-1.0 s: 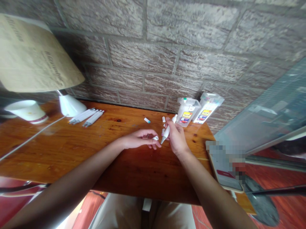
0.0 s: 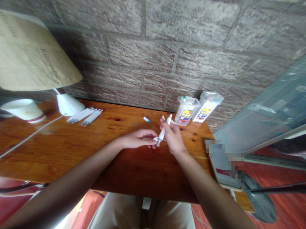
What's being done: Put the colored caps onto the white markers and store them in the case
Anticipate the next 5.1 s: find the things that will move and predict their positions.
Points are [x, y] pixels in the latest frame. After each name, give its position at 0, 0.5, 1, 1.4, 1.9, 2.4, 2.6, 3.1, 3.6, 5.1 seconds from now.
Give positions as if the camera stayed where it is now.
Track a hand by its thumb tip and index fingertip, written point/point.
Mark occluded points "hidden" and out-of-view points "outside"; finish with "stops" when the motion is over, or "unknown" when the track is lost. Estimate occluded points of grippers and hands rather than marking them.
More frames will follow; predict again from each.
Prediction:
white marker with gray tip: [164, 132] [161, 132] [158, 135] stops
right hand: [161, 118]/[161, 130] [157, 121]/[158, 133] [152, 125]/[155, 137] [150, 127]/[154, 138] stops

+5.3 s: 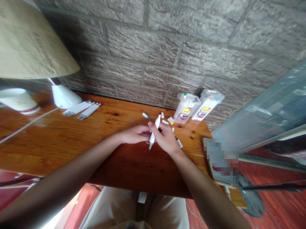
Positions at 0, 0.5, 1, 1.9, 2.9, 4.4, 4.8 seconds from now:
white marker with gray tip: [154, 132] [154, 133] [154, 133] [152, 135] [152, 134] [150, 136] [150, 136]
right hand: [149, 123]/[151, 134] [147, 124]/[151, 135] [147, 125]/[151, 135] [144, 127]/[148, 137] [144, 127]/[148, 137] [141, 132]/[146, 139] [142, 132]/[145, 139]

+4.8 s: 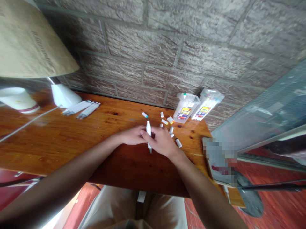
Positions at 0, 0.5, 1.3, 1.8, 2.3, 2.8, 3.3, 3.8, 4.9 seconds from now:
white marker with gray tip: [149, 136] [155, 133] [162, 127] [165, 128] [164, 126] [164, 127] [164, 127] [165, 127] [173, 121]
left hand: [152, 141]/[156, 140] [154, 139]/[153, 142] [156, 130]/[155, 132] [156, 136]/[153, 136] [156, 135]/[153, 134] [158, 133]/[153, 133] [158, 133]/[153, 134] [157, 132]/[153, 135] [157, 132]/[156, 132]
right hand: [142, 132]/[145, 139] [147, 126]/[153, 136] [157, 115]/[159, 126] [161, 112]/[163, 123] [161, 112]/[162, 124] [162, 111]/[161, 122] [162, 112]/[162, 123] [161, 113]/[160, 123] [176, 107]/[171, 119]

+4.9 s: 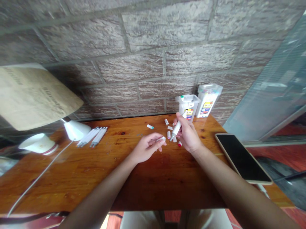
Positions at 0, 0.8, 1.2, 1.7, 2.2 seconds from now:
left hand: [165, 141]/[165, 141] [168, 145]/[165, 142] [167, 145]/[163, 143] [167, 145]/[159, 148] [167, 146]/[159, 148]

